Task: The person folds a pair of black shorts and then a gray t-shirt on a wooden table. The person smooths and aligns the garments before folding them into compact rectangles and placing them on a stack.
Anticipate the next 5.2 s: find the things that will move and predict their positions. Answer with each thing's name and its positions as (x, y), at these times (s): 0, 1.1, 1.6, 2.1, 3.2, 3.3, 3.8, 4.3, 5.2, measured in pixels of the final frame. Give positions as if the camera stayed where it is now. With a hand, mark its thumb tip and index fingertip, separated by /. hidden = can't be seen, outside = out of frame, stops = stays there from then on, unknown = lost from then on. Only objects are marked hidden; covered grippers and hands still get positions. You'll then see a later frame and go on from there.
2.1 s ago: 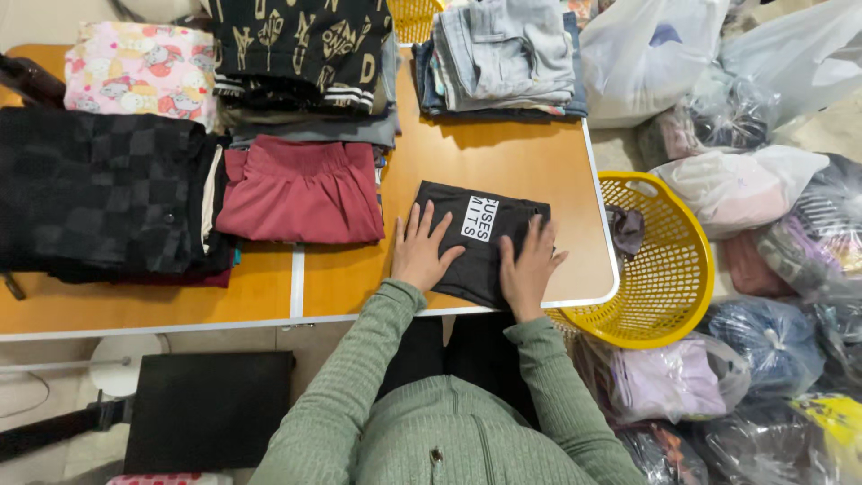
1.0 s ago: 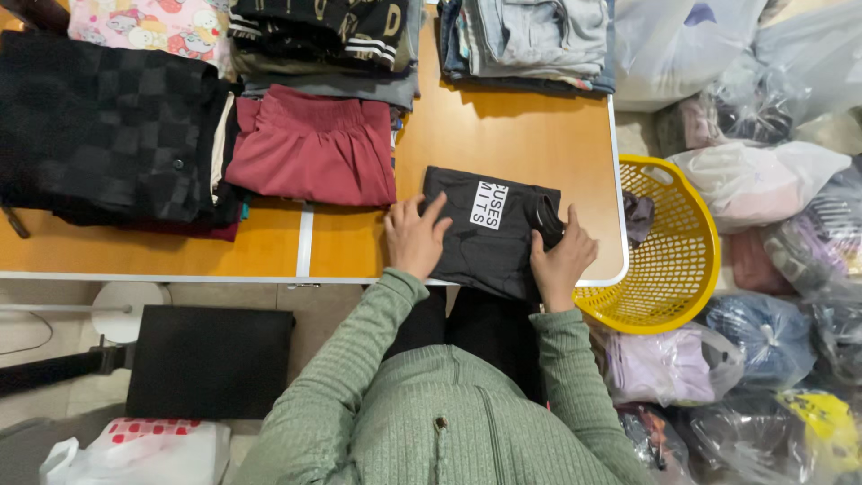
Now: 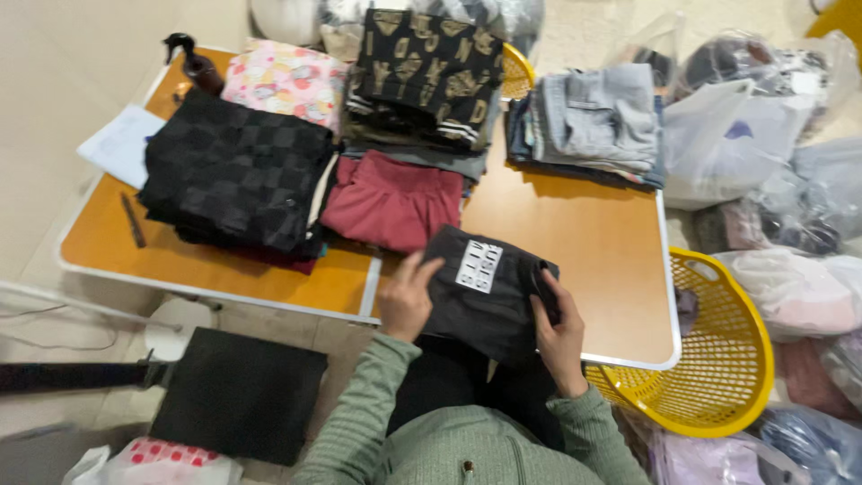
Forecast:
black folded garment with white text: (485, 292) (270, 174) (258, 172) stops
left hand: (421, 280)/(438, 260) (240, 145)/(207, 124) (252, 159)/(229, 139) (514, 308)/(522, 277) (537, 304)/(537, 269) (537, 303)/(538, 268) (538, 299)/(540, 265) (538, 300)/(539, 266) (622, 310)/(621, 269)
right hand: (533, 298)/(547, 271) (264, 191)/(290, 135) (321, 197)/(332, 148) (580, 291)/(615, 271) (576, 288)/(610, 272) unknown

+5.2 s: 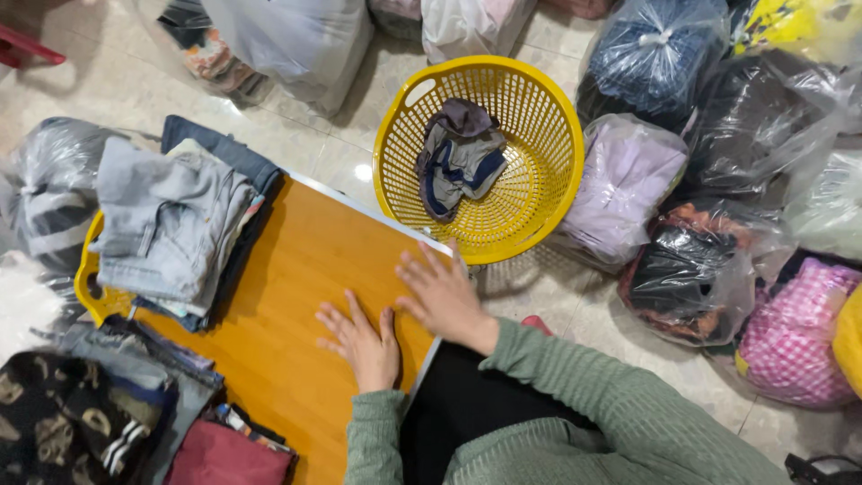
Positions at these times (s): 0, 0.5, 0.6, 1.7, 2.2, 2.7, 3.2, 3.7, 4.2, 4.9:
gray t-shirt with blue trim: (459, 166) (459, 166) (459, 158) (462, 198) (470, 191) (309, 372) (331, 326) (337, 312) (184, 322) (288, 385)
left hand: (390, 310)/(348, 290) (427, 188)/(413, 167) (422, 183)/(409, 164) (416, 220)/(409, 201) (410, 353)/(391, 324) (272, 399)/(259, 370) (342, 365)/(301, 336) (353, 388)/(335, 358) (93, 467)/(64, 445) (252, 452)/(250, 449)
right hand: (401, 300)/(397, 266) (471, 201)/(475, 190) (461, 194)/(468, 178) (515, 180)/(521, 174) (488, 57)/(514, 57) (356, 456)/(345, 433) (386, 343)/(373, 302) (457, 220)/(420, 197) (367, 185)/(352, 181) (408, 250)/(397, 249)

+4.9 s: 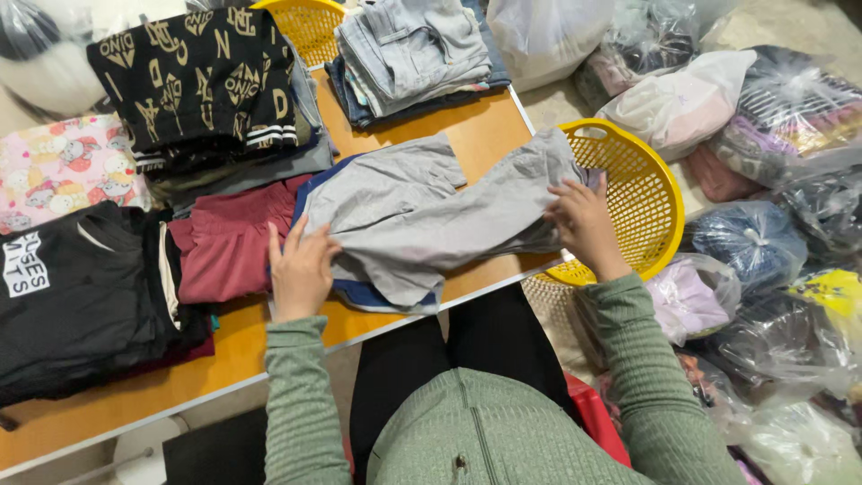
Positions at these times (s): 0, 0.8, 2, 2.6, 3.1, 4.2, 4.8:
gray t-shirt with blue trim: (424, 222) (419, 267) (427, 258) (436, 256) (439, 259) (387, 205) (400, 213)
left hand: (334, 249)/(334, 247) (450, 240)/(445, 204) (410, 204)/(388, 177) (414, 197)/(390, 171) (379, 158)/(364, 149) (441, 241)/(415, 199) (433, 244)/(409, 205)
right hand: (552, 217)/(550, 208) (501, 243)/(501, 210) (529, 227)/(533, 211) (546, 163)/(542, 141) (491, 206)/(515, 175) (476, 180)/(491, 147) (476, 182)/(488, 152)

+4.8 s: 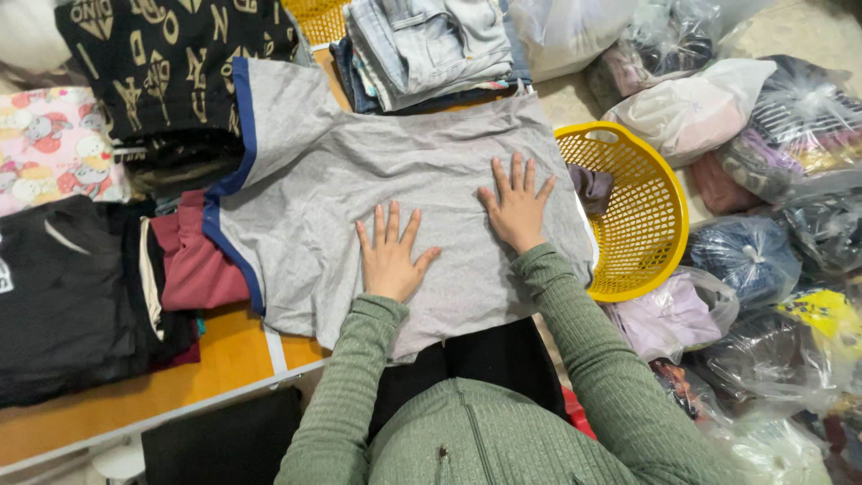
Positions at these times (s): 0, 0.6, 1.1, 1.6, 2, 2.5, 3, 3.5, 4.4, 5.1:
gray t-shirt with blue trim: (404, 216) (413, 209) (413, 197) (413, 184) (408, 181) (407, 207) (389, 205) (399, 202) (395, 203) (386, 209)
left hand: (438, 250)/(415, 209) (345, 118)/(363, 91) (345, 62)/(342, 73) (458, 233)/(439, 195) (452, 215)/(435, 179) (407, 334)/(415, 309) (404, 336)/(408, 319) (394, 355)/(374, 355) (406, 350)/(421, 316) (340, 328)/(305, 296)
right hand: (483, 189)/(497, 158) (521, 89)/(515, 88) (522, 61)/(527, 55) (479, 219)/(498, 183) (482, 193)/(496, 161) (473, 287)/(467, 250) (446, 245)/(456, 208) (441, 245)/(456, 208) (439, 246)/(454, 207) (436, 228)/(446, 187)

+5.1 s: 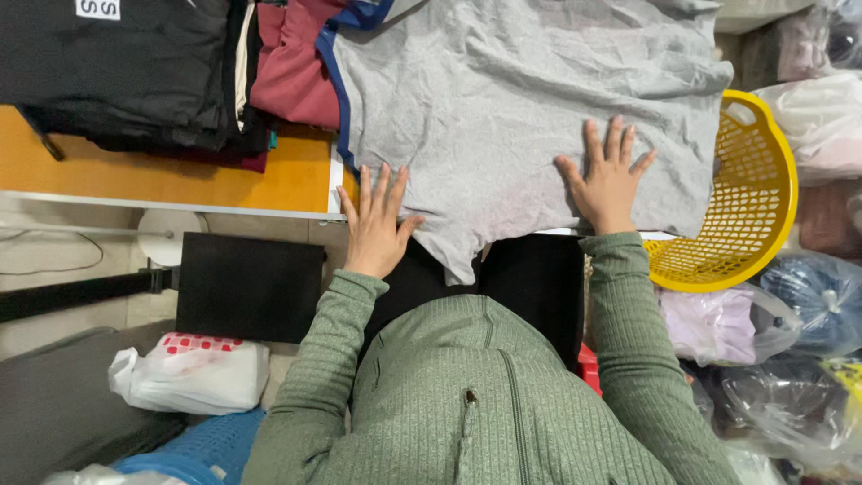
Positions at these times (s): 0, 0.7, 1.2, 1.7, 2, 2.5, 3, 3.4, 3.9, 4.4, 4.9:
left hand: (421, 217)/(400, 171) (413, 239)/(396, 181) (457, 211)/(452, 206) (472, 239)/(460, 215) (467, 230)/(469, 227) (422, 271)/(427, 266) (370, 162)/(346, 147) (357, 100)/(341, 103) (330, 142)/(313, 128) (511, 213)/(513, 167) (508, 226)/(512, 175)
right hand: (556, 159)/(589, 119) (461, 249)/(465, 239) (557, 189)/(530, 188) (552, 200)/(538, 194) (530, 258)/(510, 224) (522, 168)/(534, 134) (461, 285)/(441, 271) (480, 291)/(458, 281) (443, 302)/(432, 284) (538, 186)/(563, 149) (559, 253)/(607, 207)

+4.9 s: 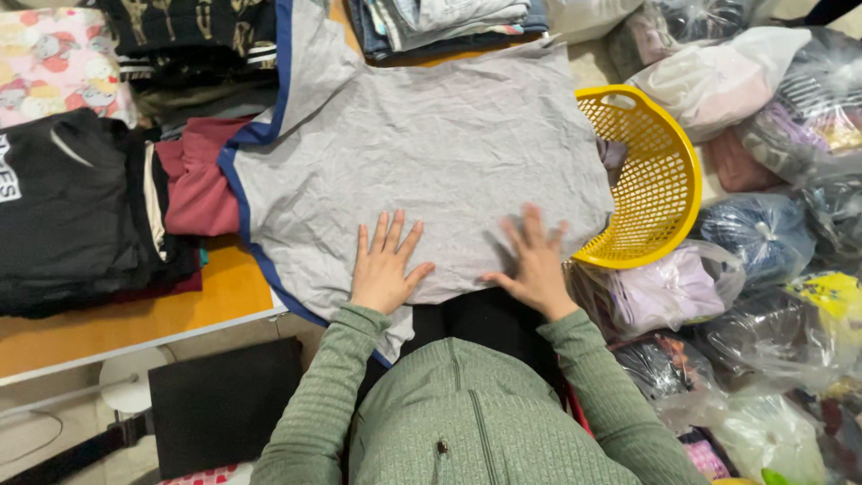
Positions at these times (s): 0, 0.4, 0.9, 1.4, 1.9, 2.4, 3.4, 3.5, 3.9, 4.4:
gray t-shirt with blue trim: (418, 175) (421, 180) (434, 185) (435, 177) (438, 182) (433, 199) (414, 207) (417, 201) (418, 202) (427, 202)
left hand: (432, 268)/(418, 222) (395, 313)/(421, 283) (359, 316)/(380, 306) (305, 202)/(310, 184) (477, 214)/(471, 169) (459, 248)/(454, 204) (453, 249)/(445, 205) (454, 249)/(446, 205) (453, 250)/(446, 209) (447, 248)/(440, 210)
right hand: (489, 274)/(512, 220) (591, 243)/(609, 230) (611, 259)/(617, 236) (624, 146)/(629, 125) (509, 178)/(539, 144) (499, 210)/(530, 176) (491, 211)/(519, 177) (496, 212)/(522, 181) (541, 193)/(550, 178) (557, 190)/(567, 184)

